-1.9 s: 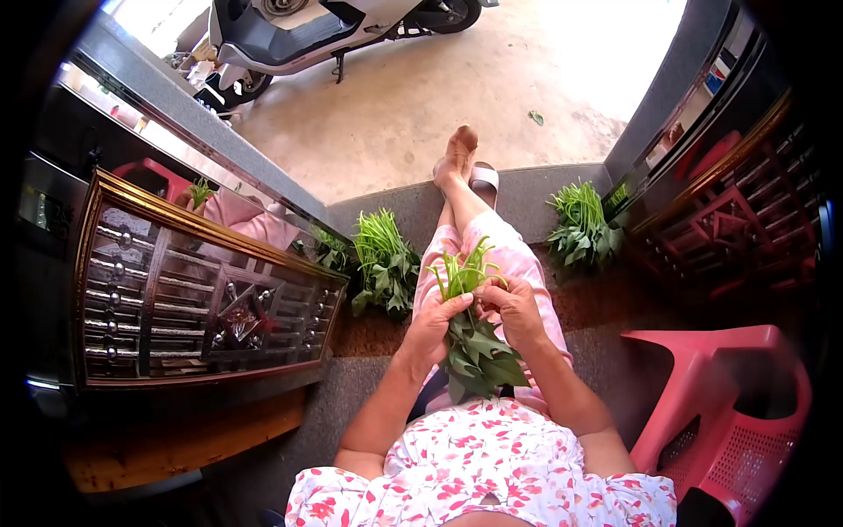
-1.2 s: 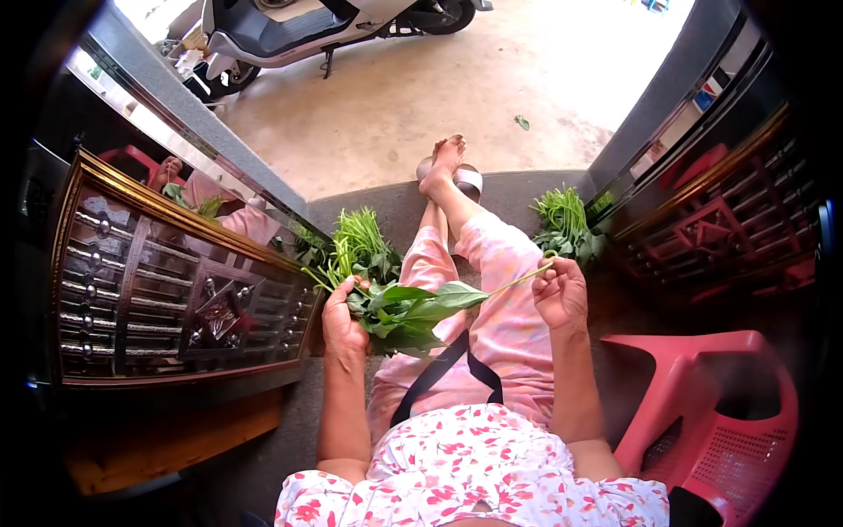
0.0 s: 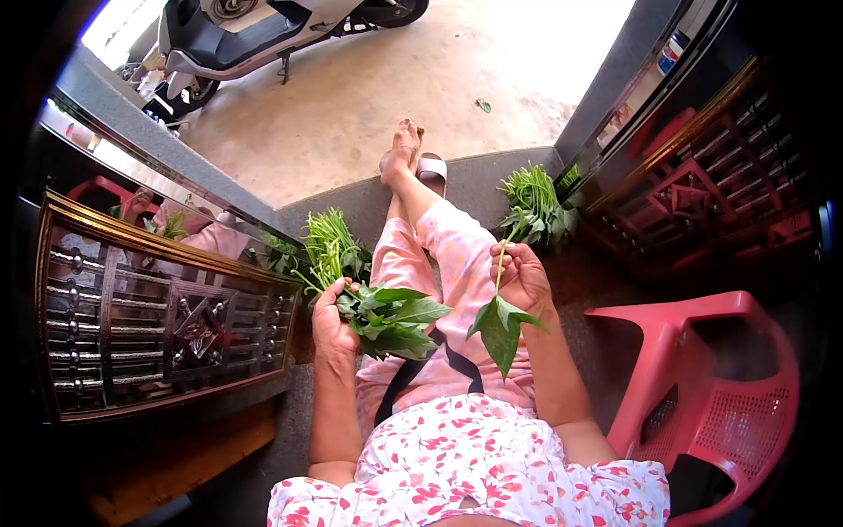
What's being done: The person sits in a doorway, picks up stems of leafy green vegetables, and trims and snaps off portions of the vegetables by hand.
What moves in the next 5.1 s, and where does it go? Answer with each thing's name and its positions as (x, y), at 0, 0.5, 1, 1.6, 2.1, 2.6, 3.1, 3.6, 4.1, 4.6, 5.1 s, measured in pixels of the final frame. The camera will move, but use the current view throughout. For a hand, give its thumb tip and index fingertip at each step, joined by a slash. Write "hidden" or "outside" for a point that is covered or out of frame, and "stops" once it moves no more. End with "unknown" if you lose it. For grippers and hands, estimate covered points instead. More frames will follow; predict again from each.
bunch of leafy green stems: (373, 314) (379, 320) (381, 323) (379, 322) (388, 331) (396, 333) (396, 329) (395, 324) (403, 330) (414, 331) (392, 328)
small bunch of leafy green stems: (498, 300) (472, 318) (482, 313) (452, 331) (468, 329) (457, 329) (441, 293) (443, 294) (456, 322) (458, 330) (462, 321)
left hand: (341, 280)/(346, 281) (351, 282)/(354, 284) (357, 280)/(356, 286) (350, 276)/(353, 291) (368, 280)/(372, 298) (389, 287)/(391, 297) (380, 284)/(380, 291) (386, 289)/(389, 284) (401, 292)/(400, 289) (418, 298)/(417, 286) (393, 288)/(394, 280)
right hand: (509, 247)/(508, 247) (485, 255)/(482, 252) (414, 134)/(415, 127) (458, 264)/(459, 264) (451, 263)/(452, 265) (441, 257)/(444, 261) (489, 236)/(483, 236) (487, 242)/(485, 245) (422, 274)/(413, 275) (410, 285)/(415, 294) (426, 283)/(433, 292)

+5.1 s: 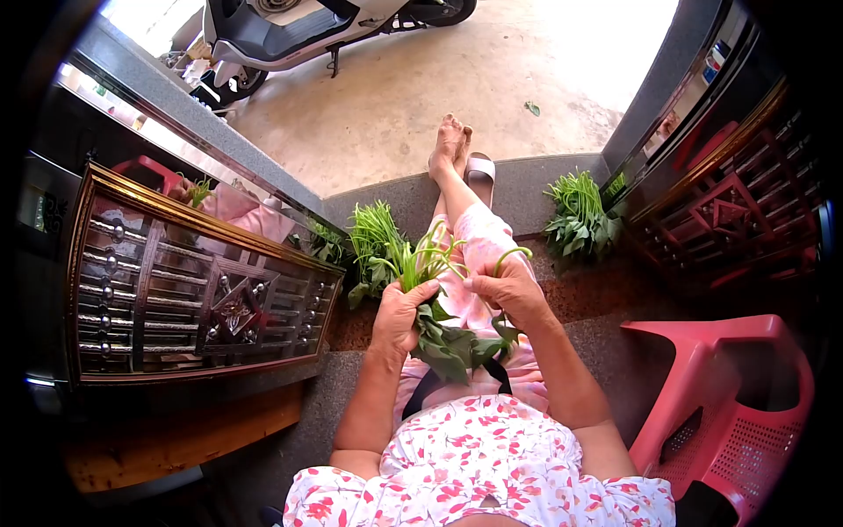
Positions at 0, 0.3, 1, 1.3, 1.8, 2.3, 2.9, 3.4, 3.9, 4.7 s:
small bunch of leafy green stems: (502, 319) (495, 329) (552, 271) (554, 268) (545, 261) (523, 268) (518, 294) (491, 313) (477, 317) (480, 316)
left hand: (437, 281)/(438, 273) (437, 281)/(437, 275) (399, 276)/(404, 282) (397, 278)/(400, 284) (401, 278)/(404, 282) (402, 278)/(405, 280) (407, 282)/(417, 282) (424, 285)/(443, 280) (424, 275)/(449, 264) (435, 281)/(447, 264)
right hand: (469, 278)/(476, 288) (464, 304)/(472, 311) (552, 230)/(553, 235) (546, 233)/(543, 236) (531, 241)/(537, 249) (530, 239)/(532, 247) (530, 242)/(527, 245) (474, 269)/(470, 271) (445, 294)/(442, 292) (456, 298)/(455, 291)

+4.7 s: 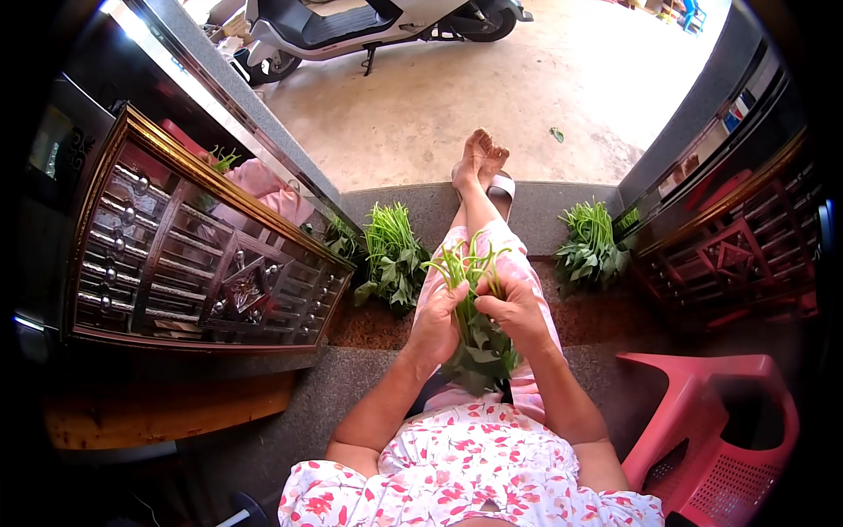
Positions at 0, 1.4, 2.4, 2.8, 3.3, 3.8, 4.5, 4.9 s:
bunch of leafy green stems: (466, 323) (441, 321) (446, 327) (464, 326) (466, 325) (466, 328) (439, 325) (440, 327)
small bunch of leafy green stems: (499, 323) (508, 325) (520, 319) (493, 322) (491, 321) (499, 324) (522, 308) (534, 311)
left hand: (461, 284)/(473, 270) (435, 275)/(440, 277) (434, 271)/(445, 279) (435, 263)/(472, 255) (435, 271)/(474, 264) (448, 277)/(469, 269) (417, 275)/(428, 274) (422, 272)/(433, 281)
right hand: (478, 303)/(478, 296) (501, 276)/(505, 287) (524, 260)/(518, 273) (466, 292)/(468, 297) (465, 303)/(478, 296) (479, 289)/(480, 298) (535, 261)/(539, 268) (544, 265)/(542, 271)

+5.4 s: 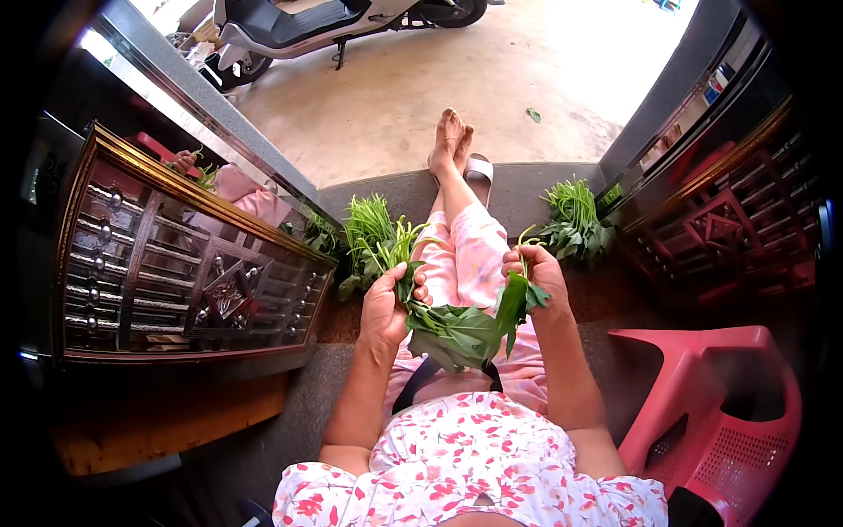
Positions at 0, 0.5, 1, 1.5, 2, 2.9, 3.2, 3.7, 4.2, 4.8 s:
bunch of leafy green stems: (424, 315) (433, 310) (444, 315) (445, 318) (441, 319) (433, 317) (418, 304) (379, 286) (399, 290) (405, 295)
small bunch of leafy green stems: (519, 291) (505, 307) (470, 311) (473, 312) (473, 313) (481, 307) (493, 298) (517, 286) (544, 274) (541, 286)
left hand: (402, 265)/(413, 273) (398, 258)/(427, 256) (417, 264)/(443, 252) (438, 274)/(447, 262) (438, 280)/(435, 257) (438, 283)/(435, 279) (410, 270)/(410, 272) (346, 261)/(343, 262) (359, 260)/(359, 264) (371, 260)/(369, 265)
right hand: (523, 247)/(520, 253) (500, 253)/(502, 255) (434, 287)/(448, 285) (448, 281)/(453, 288) (455, 283)/(452, 291) (463, 266)/(463, 280) (488, 254)/(490, 265) (550, 231)/(546, 239) (555, 240)/(539, 245) (540, 237)/(535, 246)

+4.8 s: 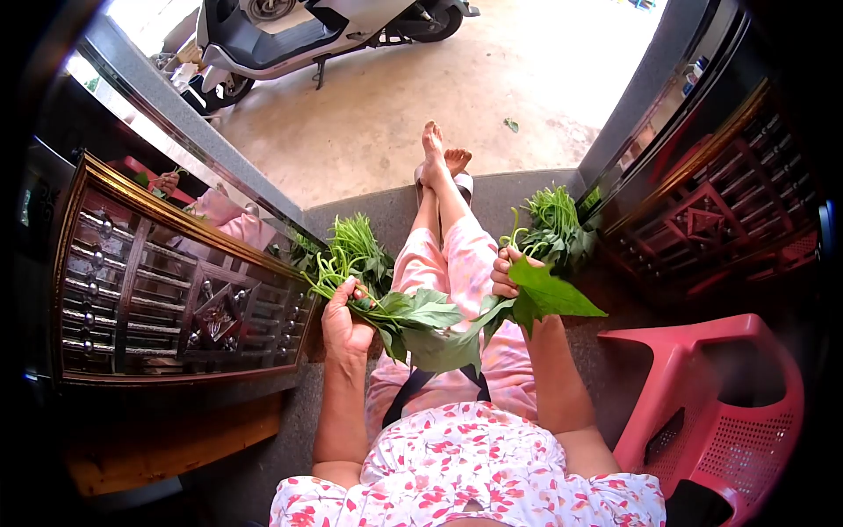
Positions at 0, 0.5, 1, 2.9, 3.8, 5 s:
bunch of leafy green stems: (387, 311) (397, 323) (412, 325) hidden (386, 320) (419, 323)
small bunch of leafy green stems: (519, 295) (483, 318) (461, 327) (500, 304) (499, 305) (455, 331)
left hand: (352, 279)/(351, 284) (380, 282)/(382, 288) (417, 288)/(422, 281) unknown
right hand: (516, 247)/(511, 256) (484, 257)/(479, 267) (417, 305)/(421, 302) (515, 243)/(513, 255) (514, 245)/(516, 255) (416, 308)/(424, 307)

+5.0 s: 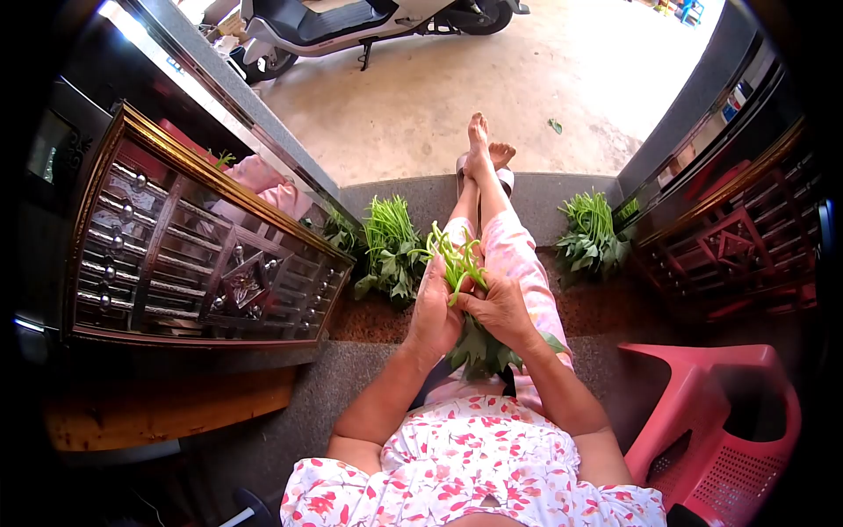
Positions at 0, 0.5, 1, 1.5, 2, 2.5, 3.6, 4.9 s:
bunch of leafy green stems: (458, 310) (464, 311) (459, 309) (459, 311) (437, 304) (426, 306) (429, 304) (453, 257)
small bunch of leafy green stems: (494, 321) (497, 320) (499, 318) (498, 319) (520, 301) (533, 302) (540, 299) (598, 227)
left hand: (435, 258)/(467, 251) (443, 263)/(466, 252) (465, 277)/(466, 260) (464, 277)/(465, 263) (434, 269)/(432, 262) (410, 265)/(410, 261) (410, 266)/(412, 262) (433, 227)/(432, 224)
right hand: (458, 295)/(466, 295) (468, 288)/(472, 291) (476, 284)/(479, 289) (480, 284)/(476, 286) (518, 254)/(514, 266) (536, 247)/(526, 256) (544, 249)/(540, 261) (599, 221)/(597, 217)

